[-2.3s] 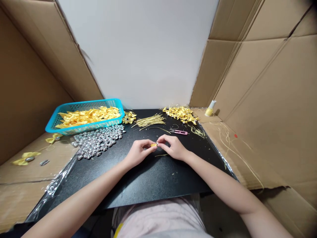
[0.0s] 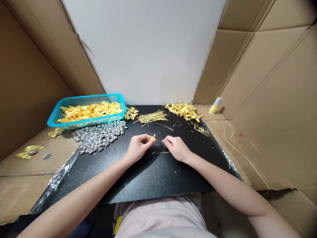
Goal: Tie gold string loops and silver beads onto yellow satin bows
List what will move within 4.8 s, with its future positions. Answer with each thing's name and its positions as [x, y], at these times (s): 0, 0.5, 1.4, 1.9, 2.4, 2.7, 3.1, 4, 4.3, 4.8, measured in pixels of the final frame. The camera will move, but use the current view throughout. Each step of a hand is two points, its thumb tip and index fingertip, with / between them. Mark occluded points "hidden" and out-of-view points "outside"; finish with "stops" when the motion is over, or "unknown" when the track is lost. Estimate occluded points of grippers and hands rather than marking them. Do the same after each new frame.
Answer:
silver bead: [155, 136] [155, 137] [154, 139] [155, 140] [153, 142] [155, 142] [156, 141] stops
left hand: [157, 141]/[155, 142] [157, 142]/[155, 143] [156, 144]/[155, 145] [156, 146]/[153, 149] [157, 148]/[152, 151] [157, 148]/[153, 152] [156, 146]/[154, 150] [156, 144]/[155, 146] stops

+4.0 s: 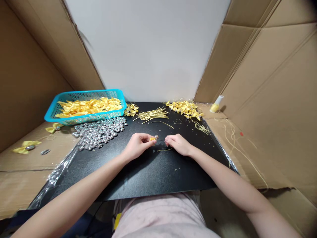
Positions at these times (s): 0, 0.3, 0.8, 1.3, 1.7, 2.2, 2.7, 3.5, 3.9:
pink thread snips: [166, 143] [165, 141] [164, 140] [168, 135] [172, 131] [171, 132] [172, 130] [167, 142] [167, 143]
right hand: [164, 138]/[168, 147] [164, 139]/[167, 147] [163, 140]/[169, 147] [164, 136]/[172, 142] [160, 143]/[171, 137] [160, 144]/[170, 137] [164, 137]/[172, 139] [166, 144]/[171, 145] [166, 144]/[170, 144]

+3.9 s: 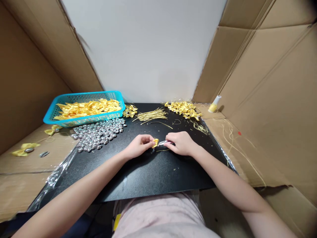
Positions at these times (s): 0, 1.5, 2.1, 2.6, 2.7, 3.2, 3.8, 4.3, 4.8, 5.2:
pink thread snips: [165, 143] [181, 132] stops
left hand: [158, 143]/[155, 147] [156, 139]/[157, 137] [158, 141]/[158, 141] [159, 142]/[159, 142] [158, 142]/[159, 141] [158, 142]/[158, 140] [157, 141]/[155, 146] [156, 138]/[152, 146] [156, 139]/[155, 141] [157, 141]/[156, 145]
right hand: [164, 144]/[169, 145] [164, 171]/[163, 167] [157, 143]/[156, 143] [159, 140]/[161, 143] [163, 135]/[163, 139] [156, 145]/[156, 141] [160, 142]/[159, 142] [167, 131]/[166, 134] [174, 127]/[175, 121] [159, 141]/[156, 141]

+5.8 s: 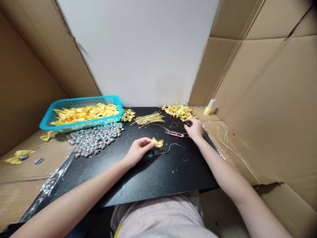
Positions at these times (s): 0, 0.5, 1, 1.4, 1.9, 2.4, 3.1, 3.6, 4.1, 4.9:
yellow satin bow: [158, 143] [156, 146] [157, 145] [155, 145] [156, 144] [157, 144] [157, 145] [154, 151] [156, 146] [157, 145]
left hand: [156, 144]/[154, 145] [154, 147]/[155, 148] [152, 146]/[153, 151] [155, 145]/[153, 144] [154, 142]/[150, 149] [153, 142]/[150, 149] [153, 145]/[151, 150] [153, 152]/[153, 153] [157, 148]/[154, 155] [155, 147]/[153, 153]
right hand: [184, 123]/[185, 122] [157, 146]/[156, 148] [165, 136]/[164, 134] [157, 144]/[156, 146] [158, 140]/[159, 147] [157, 146]/[158, 144] [161, 146]/[159, 141] [161, 150]/[160, 152] [162, 150]/[158, 150] [166, 138]/[165, 142]

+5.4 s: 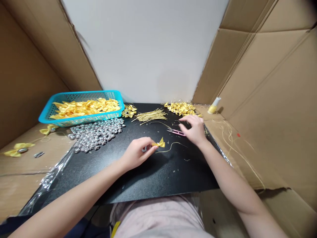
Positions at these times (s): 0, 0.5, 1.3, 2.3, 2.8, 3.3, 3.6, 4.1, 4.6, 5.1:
yellow satin bow: [159, 144] [157, 148] [160, 146] [157, 146] [159, 143] [158, 147] [160, 147] [160, 147] [158, 146] [159, 151]
right hand: [181, 124]/[180, 123] [162, 147]/[162, 149] [185, 121]/[183, 127] [160, 144]/[161, 147] [177, 125]/[176, 128] [160, 143]/[159, 147] [161, 142]/[159, 143] [161, 143]/[160, 145] [161, 146]/[161, 147] [162, 149]/[163, 150]

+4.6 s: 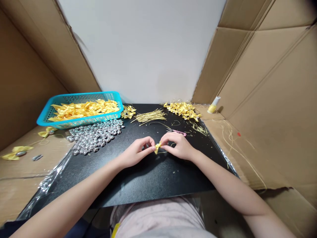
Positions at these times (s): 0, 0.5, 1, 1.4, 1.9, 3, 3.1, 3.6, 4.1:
yellow satin bow: [158, 147] [158, 153] [157, 154] [157, 155] [158, 154] [144, 134] [145, 136] hidden hidden
curved gold string: [170, 148] [170, 148] [170, 148] [170, 148] [170, 148] [170, 148] [170, 147] [166, 140] [162, 133]
left hand: [156, 148]/[154, 150] [156, 153]/[153, 155] [155, 153]/[153, 156] [156, 153]/[152, 156] [157, 155]/[149, 156] [149, 141]/[148, 138] [153, 149]/[154, 142] [174, 123]/[173, 127] [158, 133]/[152, 140]
right hand: [161, 147]/[161, 148] [162, 150]/[162, 151] [162, 153]/[163, 153] [162, 155]/[163, 155] [160, 155]/[161, 154] [158, 151]/[160, 152] [157, 148]/[159, 150] [167, 114]/[166, 119] [167, 123]/[165, 122]

